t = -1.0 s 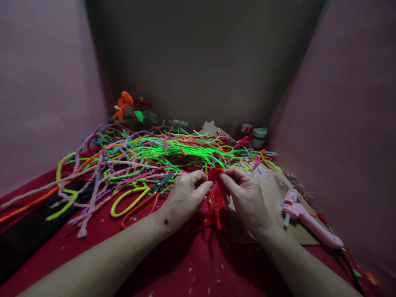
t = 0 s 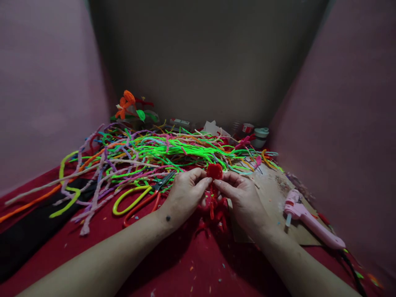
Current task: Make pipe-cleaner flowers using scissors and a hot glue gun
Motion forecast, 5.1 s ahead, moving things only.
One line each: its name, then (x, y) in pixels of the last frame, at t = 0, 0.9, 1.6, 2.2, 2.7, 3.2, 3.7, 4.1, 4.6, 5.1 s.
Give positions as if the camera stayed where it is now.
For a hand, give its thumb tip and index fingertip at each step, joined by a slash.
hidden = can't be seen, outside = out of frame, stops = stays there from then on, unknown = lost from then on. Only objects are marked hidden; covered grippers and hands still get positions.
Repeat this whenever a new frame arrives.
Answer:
red pipe-cleaner petal: (214, 172) (214, 174) (212, 180) (211, 182) (213, 182) (218, 173) (218, 175) stops
left hand: (212, 179)/(212, 187) (216, 180)/(212, 182) (211, 174)/(212, 175) (206, 174)/(209, 177) (209, 176)/(210, 179) (207, 176)/(209, 162) (205, 177)/(209, 175) (204, 178)/(211, 178) (205, 181)/(205, 169) (212, 177)/(211, 174)
right hand: (216, 181)/(218, 183) (214, 183)/(218, 184) (213, 188)/(214, 189) (214, 191)/(219, 189) (215, 193)/(221, 192) (230, 183)/(228, 184) (232, 183)/(229, 185) (233, 185)/(229, 188) stops

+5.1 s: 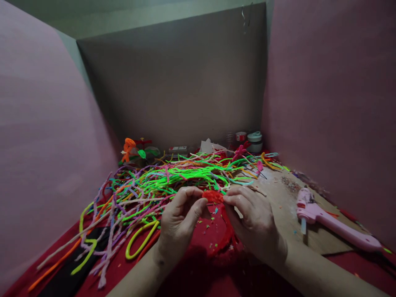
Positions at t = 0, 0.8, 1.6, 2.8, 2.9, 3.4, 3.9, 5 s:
red pipe-cleaner petal: (213, 197) (211, 199) (220, 182) (213, 192) (213, 191) (214, 194) (217, 196) (217, 194)
left hand: (204, 201)/(203, 198) (201, 198)/(201, 196) (199, 190)/(195, 189) (217, 201)/(211, 200) (219, 203)/(215, 203) (219, 204)/(219, 214) (222, 208)/(222, 215) (213, 208)/(220, 207)
right hand: (229, 202)/(224, 207) (226, 209)/(220, 209) (224, 193)/(230, 194) (217, 206)/(220, 202) (217, 205)/(222, 201) (217, 204)/(222, 201) (217, 201)/(219, 204) (224, 195)/(226, 184)

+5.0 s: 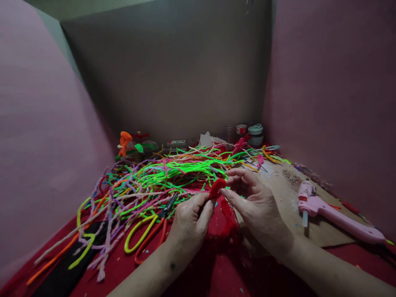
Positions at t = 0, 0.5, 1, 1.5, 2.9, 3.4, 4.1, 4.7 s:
left hand: (213, 202)/(220, 201) (216, 203)/(219, 211) (218, 207)/(218, 201) (214, 203)/(219, 212) (205, 201)/(209, 200) (213, 195)/(210, 211) (214, 199)/(212, 206) (217, 199)/(212, 206)
right hand: (223, 189)/(226, 177) (227, 186)/(223, 189) (230, 186)/(224, 188) (229, 187)/(223, 191) (228, 195)/(225, 196) (217, 191)/(218, 194) (216, 193)/(218, 198) (216, 193)/(218, 200)

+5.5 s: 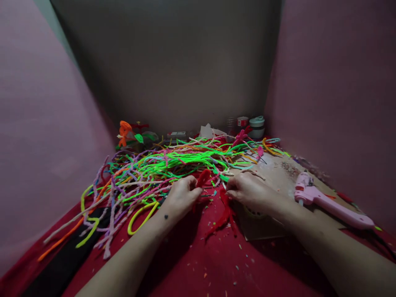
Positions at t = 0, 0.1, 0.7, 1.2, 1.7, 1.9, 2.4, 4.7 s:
red pipe-cleaner petal: (202, 179) (199, 177) (203, 187) (208, 185) hidden hidden hidden hidden
red pipe-cleaner petal: (225, 200) (225, 200) (225, 203) (231, 193) (219, 186) (219, 187) (219, 186) (191, 166)
pink hot glue gun: (323, 200) (323, 200) (323, 200) (323, 200) (323, 200) (323, 200) (323, 200) (233, 162)
left hand: (200, 189)/(199, 193) (193, 187)/(193, 188) (191, 194)/(194, 194) (205, 187)/(207, 187) (225, 196)/(221, 209) (225, 196)/(219, 209) (222, 192)/(215, 206) (196, 173)/(197, 180)
right hand: (231, 192)/(230, 199) (231, 193)/(230, 199) (227, 192)/(220, 193) (231, 181)/(222, 182) (221, 175)/(221, 182) (224, 169)/(221, 177) (224, 174)/(222, 179) (232, 174)/(222, 180)

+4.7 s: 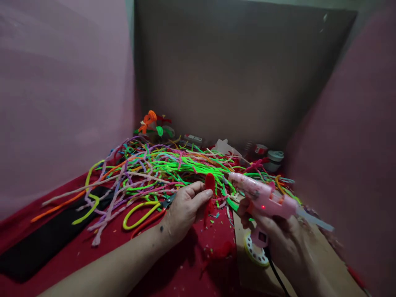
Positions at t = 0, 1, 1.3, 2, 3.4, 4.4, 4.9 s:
red pipe-cleaner petal: (210, 182) (213, 190) (214, 190) (214, 191) (210, 187) stops
pink hot glue gun: (264, 201) (262, 215) (262, 214) (260, 215) (257, 216) stops
left hand: (213, 192)/(210, 198) (217, 199)/(208, 207) (217, 199)/(209, 208) (217, 200)/(208, 209) (216, 195)/(209, 203) stops
right hand: (252, 209)/(238, 209) (251, 223)/(247, 221) (250, 224)/(247, 222) (248, 223)/(251, 228) (244, 224)/(237, 222) (244, 226)/(250, 236) (246, 228)/(251, 240)

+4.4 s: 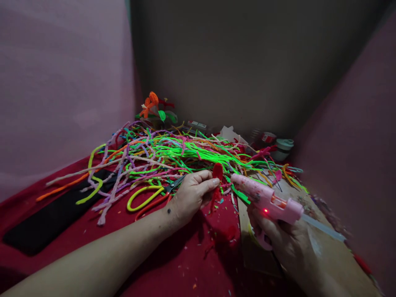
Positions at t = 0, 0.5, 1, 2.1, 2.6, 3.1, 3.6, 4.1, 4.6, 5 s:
pink hot glue gun: (268, 203) (268, 204) (268, 204) hidden (266, 208) (265, 209) (266, 208) (264, 210) (297, 206) (334, 241)

